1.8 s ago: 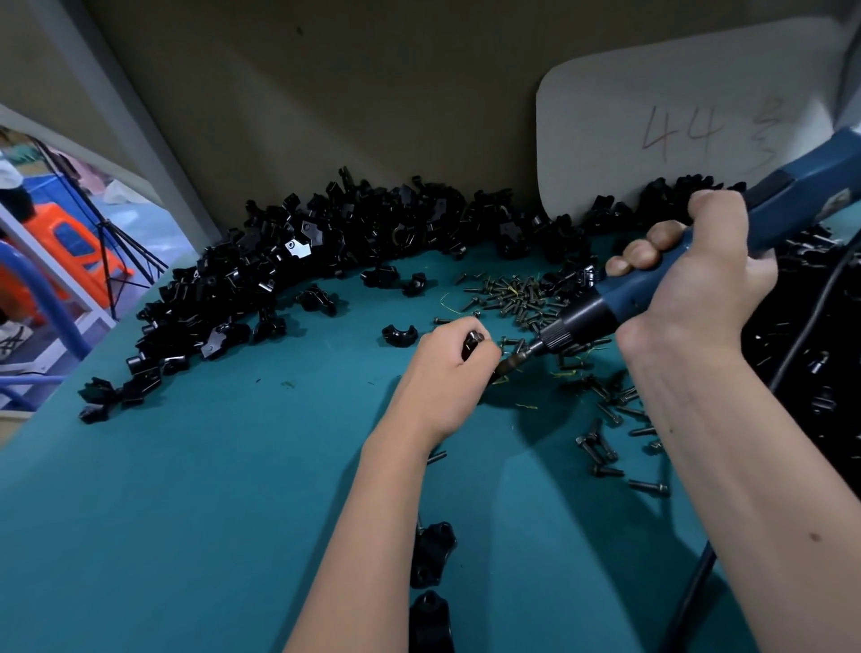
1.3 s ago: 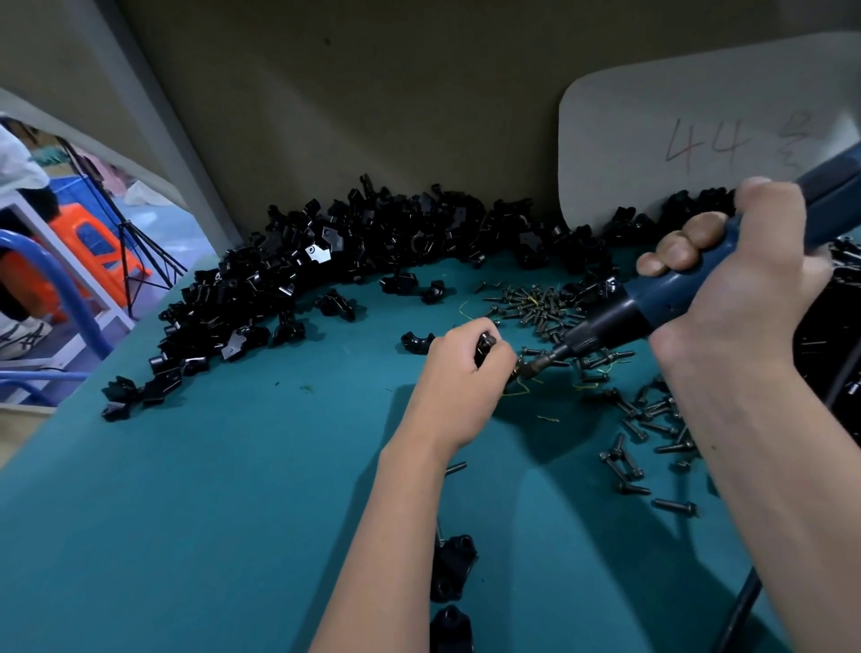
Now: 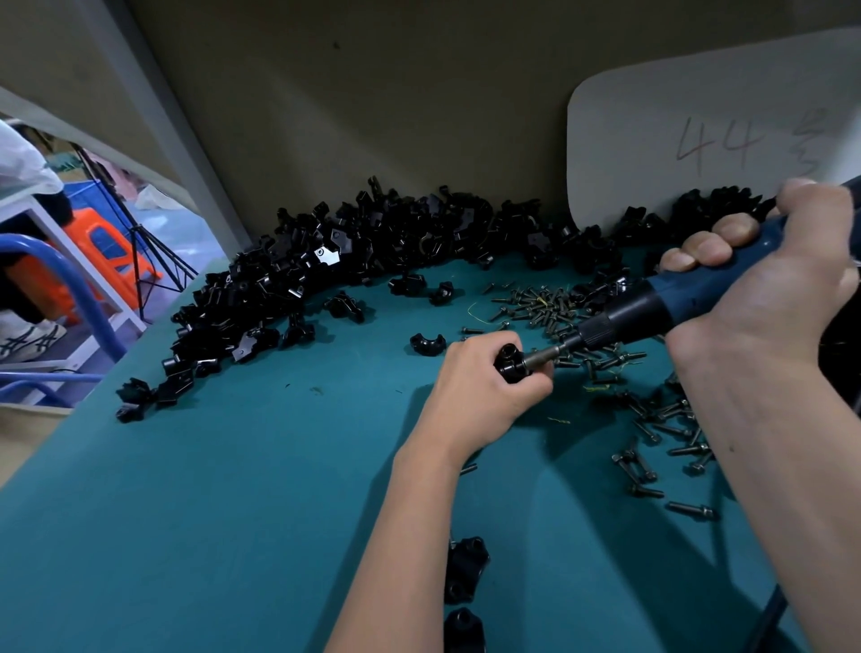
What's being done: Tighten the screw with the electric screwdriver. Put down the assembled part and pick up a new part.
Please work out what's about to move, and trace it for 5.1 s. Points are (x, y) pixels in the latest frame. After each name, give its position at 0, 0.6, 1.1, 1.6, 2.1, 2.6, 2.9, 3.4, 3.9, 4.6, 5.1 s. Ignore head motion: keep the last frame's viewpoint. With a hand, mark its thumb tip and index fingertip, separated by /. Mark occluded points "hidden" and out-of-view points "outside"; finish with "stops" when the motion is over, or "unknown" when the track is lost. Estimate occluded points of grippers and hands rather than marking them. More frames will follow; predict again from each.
blue electric screwdriver: hidden hidden hidden hidden hidden (622, 322) (555, 372) (553, 384) stops
assembled black ring clamp: hidden hidden hidden hidden hidden (440, 348) (441, 347) (463, 350) (493, 347) (781, 272) outside

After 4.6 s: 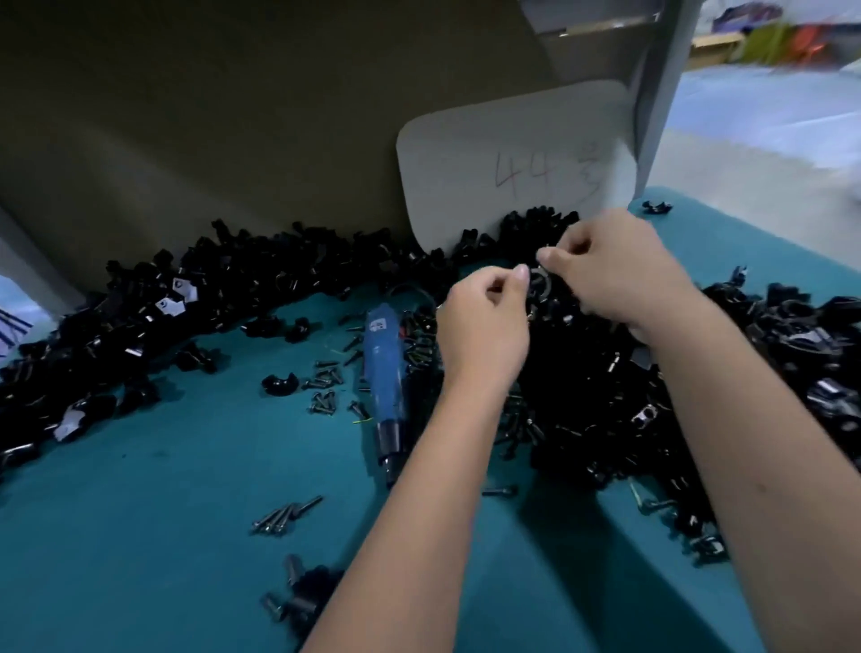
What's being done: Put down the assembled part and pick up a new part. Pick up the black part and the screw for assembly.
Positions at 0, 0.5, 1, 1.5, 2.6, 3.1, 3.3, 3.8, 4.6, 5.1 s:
assembled black ring clamp: (537, 285) (614, 239) hidden hidden hidden hidden hidden hidden hidden hidden
black clamp bracket: hidden hidden hidden hidden (330, 362) (332, 358) (333, 351) (348, 358) (336, 370) (346, 366)
curved black clamp cap: hidden hidden hidden hidden (385, 326) (384, 328) (405, 321) (380, 323) (352, 350) (362, 354)
left hand: (518, 263)/(528, 289) (597, 246)/(593, 288) (501, 261)/(498, 294) (364, 273)/(374, 293) (316, 373)/(313, 362) (320, 362)/(332, 336) (340, 359)/(335, 336) (373, 363)/(358, 327) (337, 358)/(349, 347) (349, 351)/(352, 349)
right hand: (541, 249)/(565, 282) (608, 205)/(611, 212) (548, 290)/(540, 274) (496, 251)/(534, 251) (376, 347)/(372, 320) (377, 354)/(374, 306) (384, 335)/(393, 328) (387, 336)/(379, 305) (345, 378)/(354, 346) (493, 340)/(492, 338)

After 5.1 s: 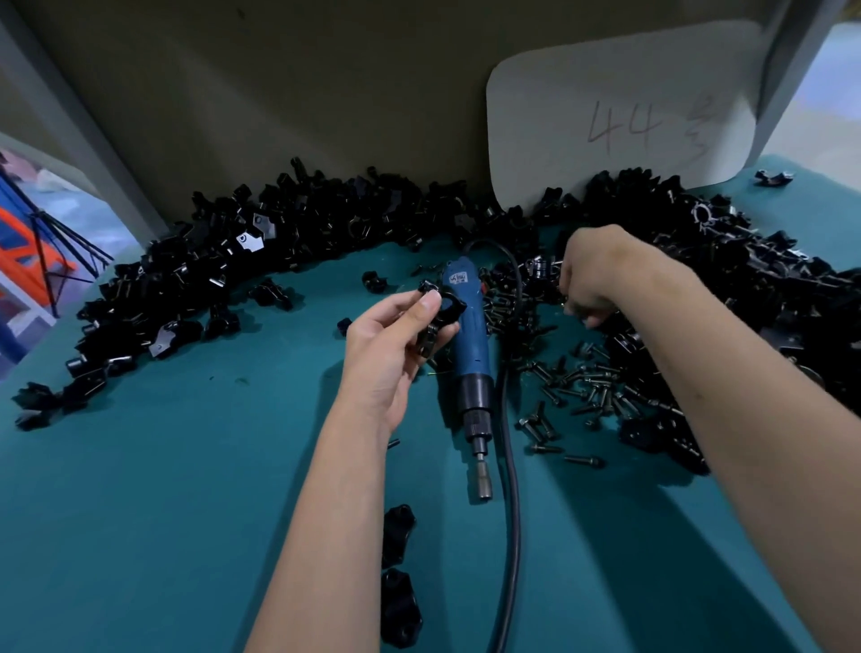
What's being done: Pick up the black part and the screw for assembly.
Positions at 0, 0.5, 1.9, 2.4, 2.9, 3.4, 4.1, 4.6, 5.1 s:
black clamp bracket: (433, 315) (445, 316) (427, 310) (427, 313) (433, 314) (427, 311) (428, 311) (440, 319) (453, 329)
curved black clamp cap: (451, 304) (460, 306) (442, 300) (440, 303) (446, 306) (443, 303) (442, 304) (450, 309) (464, 322)
small metal screw: hidden (512, 263) (421, 287) (421, 287) (427, 285) (421, 286) (424, 284) (435, 290) hidden
small metal screw: hidden hidden (488, 277) (453, 285) (449, 287) (447, 285) hidden hidden hidden
left hand: (438, 299)/(441, 298) (454, 304)/(453, 300) (448, 314)/(432, 300) (447, 317)/(440, 305) (451, 316)/(450, 303) (443, 317)/(442, 303) (448, 316)/(445, 299) (464, 331)/(446, 312) (456, 315)/(459, 303)
right hand: (574, 308)/(572, 305) (516, 258)/(510, 258) (501, 281)/(494, 277) (462, 283)/(450, 285) (451, 280)/(458, 293) (451, 280)/(446, 292) (443, 278)/(462, 298) (444, 276)/(435, 268) (439, 278)/(478, 303)

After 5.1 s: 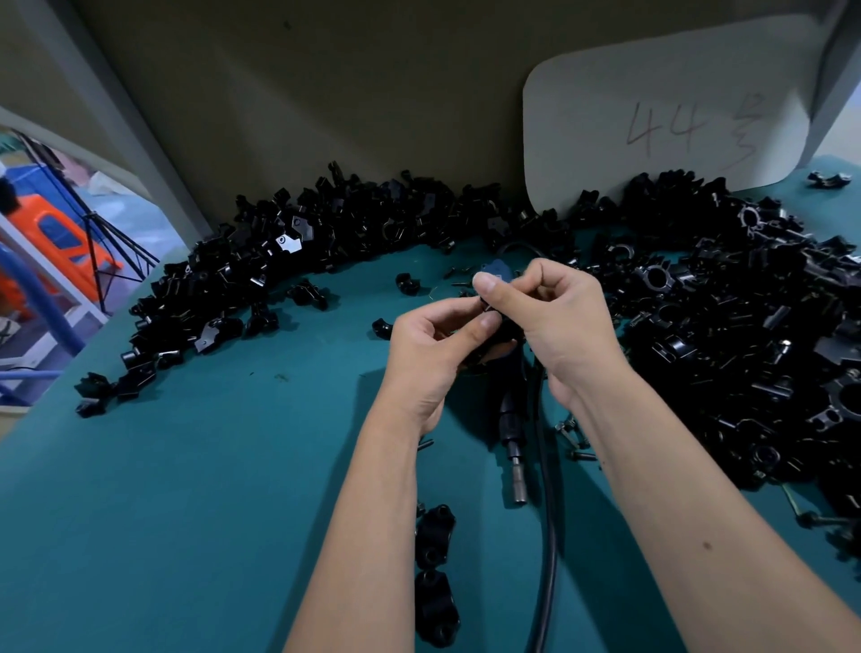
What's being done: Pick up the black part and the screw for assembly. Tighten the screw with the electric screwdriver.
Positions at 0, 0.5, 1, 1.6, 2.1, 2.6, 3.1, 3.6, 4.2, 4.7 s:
blue electric screwdriver: (507, 374) (507, 374) (507, 374) (507, 374) (507, 374) (507, 374) (507, 374) (505, 357) (614, 244) (616, 258)
black clamp bracket: (490, 331) (490, 330) (486, 327) (469, 308) (472, 306) (464, 301) (442, 307) (435, 343) (438, 362) (448, 377)
curved black clamp cap: (502, 324) (500, 320) (492, 311) (482, 298) (485, 295) (475, 288) (463, 306) (444, 333) (447, 359) (457, 374)
small metal screw: hidden hidden hidden hidden hidden hidden hidden (449, 320) (460, 357) (472, 368)
left hand: (494, 318)/(496, 306) (488, 313)/(489, 303) (492, 314)/(492, 302) (460, 295)/(467, 291) (466, 298)/(474, 292) (462, 292)/(470, 288) (459, 289)/(461, 316) (439, 313)/(435, 337) (445, 340)/(435, 358) (465, 357)/(449, 363)
right hand: (478, 281)/(517, 307) (483, 272)/(500, 301) (485, 274)/(500, 299) (497, 276)/(490, 282) (500, 268)/(496, 288) (482, 296)/(486, 282) (456, 322)/(455, 298) (473, 314)/(512, 318) (629, 190)/(629, 210) (614, 191)/(623, 220)

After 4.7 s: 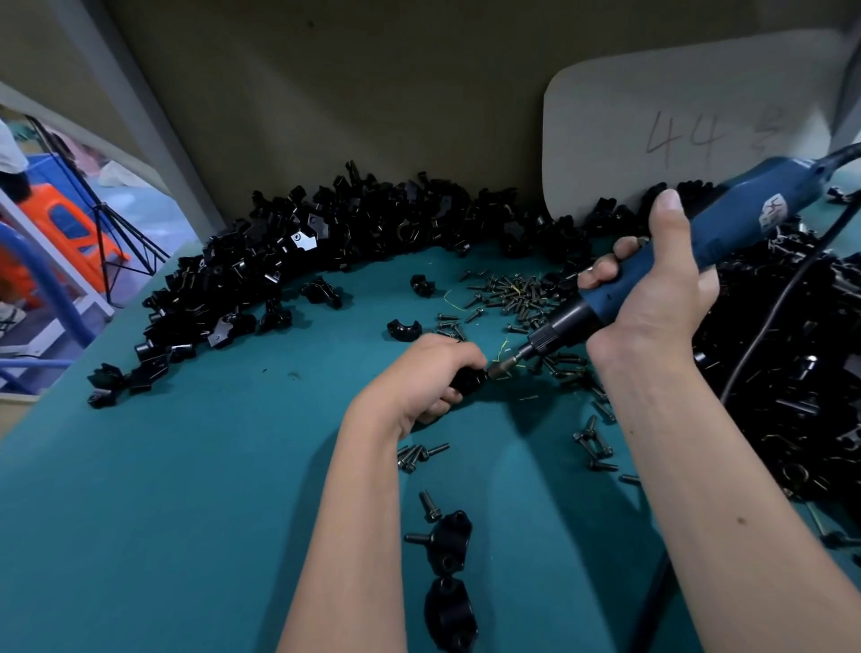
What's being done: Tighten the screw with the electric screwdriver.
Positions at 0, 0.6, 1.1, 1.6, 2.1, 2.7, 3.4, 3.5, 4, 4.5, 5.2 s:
blue electric screwdriver: (652, 267) (651, 266) (647, 268) (653, 267) (658, 265) (671, 276) (674, 273) (673, 272) (676, 269) (677, 270) (670, 267)
black clamp bracket: (465, 381) (465, 380) (464, 380) (469, 378) (470, 377) (462, 338) (467, 358) (468, 357) (474, 353) stops
curved black clamp cap: (475, 378) (473, 379) (472, 379) (476, 377) (477, 376) (473, 344) (474, 363) (475, 363) stops
small metal screw: (490, 373) hidden hidden hidden hidden (481, 340) hidden hidden hidden hidden hidden
left hand: (483, 362)/(467, 367) (484, 363)/(469, 372) (482, 361)/(469, 372) (486, 359)/(470, 369) (489, 355)/(470, 367) (478, 324)/(462, 347) (520, 367)/(481, 374) (521, 364)/(475, 371) (498, 365)/(504, 370) (499, 363)/(505, 371) (500, 361)/(510, 358)
right hand: (645, 199)/(651, 229) (633, 223)/(649, 238) (630, 229)/(644, 241) (639, 227)/(653, 243) (642, 226)/(660, 237) (676, 221)/(683, 242) (677, 207)/(681, 240) (672, 211)/(677, 239) stops

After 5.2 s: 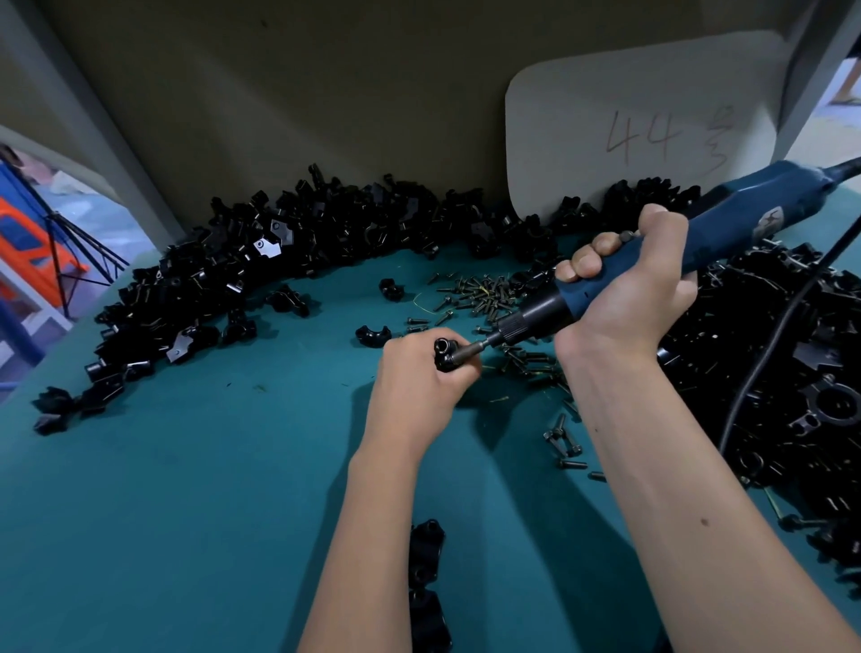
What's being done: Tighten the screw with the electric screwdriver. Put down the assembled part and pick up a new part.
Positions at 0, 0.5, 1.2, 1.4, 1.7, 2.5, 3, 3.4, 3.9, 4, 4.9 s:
blue electric screwdriver: (626, 267) (622, 271) (628, 241) (627, 255) (528, 308) (447, 377) stops
black clamp bracket: (445, 354) (447, 355) (434, 353) (406, 349) (358, 329) (400, 344) (449, 326) (678, 265) hidden hidden hidden
curved black clamp cap: (448, 362) (448, 363) (440, 357) (413, 353) (376, 329) (407, 330) (457, 312) (693, 257) hidden hidden hidden
left hand: (469, 364)/(478, 360) (473, 362)/(480, 354) (473, 349)/(470, 359) (434, 345)/(421, 346) (355, 304)/(364, 322) (380, 313)/(395, 326) (438, 283)/(453, 283) (673, 272)/(673, 241) (691, 277)/(697, 280) (650, 264)/(660, 277) (572, 245)/(582, 241)
right hand: (624, 215)/(632, 234) (629, 224)/(641, 239) (643, 170)/(632, 207) (658, 165)/(633, 216) (504, 255)/(513, 269) (486, 316)/(485, 331) (453, 307)/(456, 306) (710, 254)/(710, 254) (767, 218)/(750, 231) (738, 207)/(713, 222) (614, 220)/(626, 217)

